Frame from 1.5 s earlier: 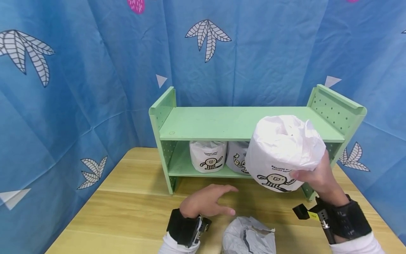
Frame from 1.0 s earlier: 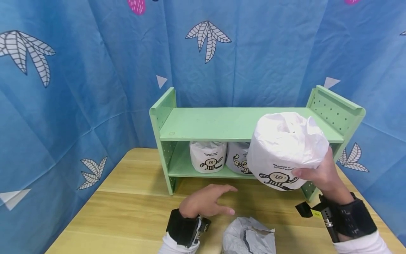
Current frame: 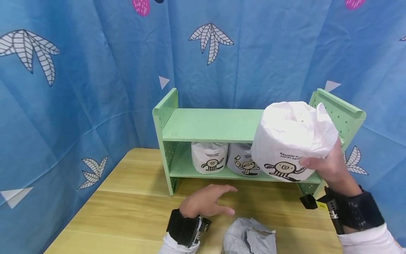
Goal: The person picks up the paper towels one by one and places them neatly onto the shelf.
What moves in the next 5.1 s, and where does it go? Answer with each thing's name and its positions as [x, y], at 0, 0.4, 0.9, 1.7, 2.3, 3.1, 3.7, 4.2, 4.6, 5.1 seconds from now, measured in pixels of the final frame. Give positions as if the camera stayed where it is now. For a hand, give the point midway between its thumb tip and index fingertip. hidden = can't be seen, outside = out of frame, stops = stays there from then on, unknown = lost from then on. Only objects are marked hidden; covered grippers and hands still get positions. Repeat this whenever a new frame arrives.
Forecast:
white wrapped toilet paper roll: [292, 142] [293, 136] [292, 127] [290, 116] [290, 108] [289, 108] [287, 109] stops
right hand: [294, 142] [295, 137] [294, 127] [291, 113] [292, 106] [290, 105] [287, 108] [287, 108] [288, 109] [293, 105]

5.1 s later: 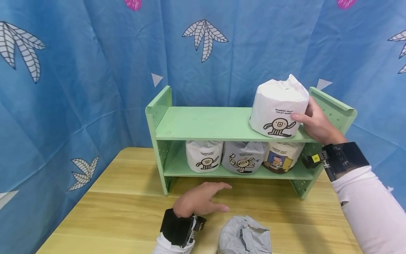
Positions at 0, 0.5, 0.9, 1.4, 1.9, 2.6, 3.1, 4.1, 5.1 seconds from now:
grey wrapped toilet paper roll: [244, 238] [244, 238] [244, 238] [246, 239] [252, 235] [256, 234] [258, 234] [257, 234] [249, 221]
right hand: [287, 103] [304, 104] [305, 129] [295, 156] [279, 169] [276, 172] stops

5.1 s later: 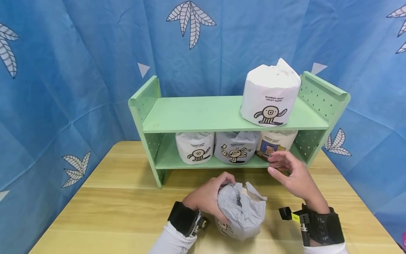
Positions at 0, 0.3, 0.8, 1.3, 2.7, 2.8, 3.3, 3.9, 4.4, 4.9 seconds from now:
grey wrapped toilet paper roll: [240, 212] [239, 208] [236, 200] [236, 197] [226, 178] [226, 176] [224, 161] [223, 151] [222, 138] [219, 124]
left hand: [228, 205] [227, 201] [223, 194] [224, 191] [211, 172] [210, 170] [208, 158] [206, 146] [206, 132] [202, 117]
right hand: [266, 162] [266, 162] [266, 162] [268, 163] [251, 172] [251, 172] [250, 172] [249, 175] stops

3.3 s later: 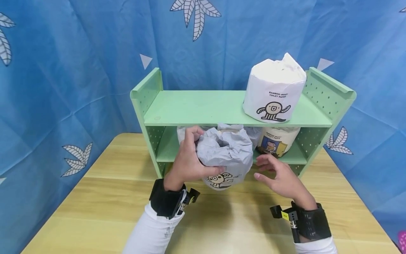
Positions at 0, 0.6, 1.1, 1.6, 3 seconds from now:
grey wrapped toilet paper roll: [225, 157] [224, 147] [223, 134] [221, 120] [224, 91]
left hand: [209, 153] [208, 141] [207, 127] [205, 112] [211, 85]

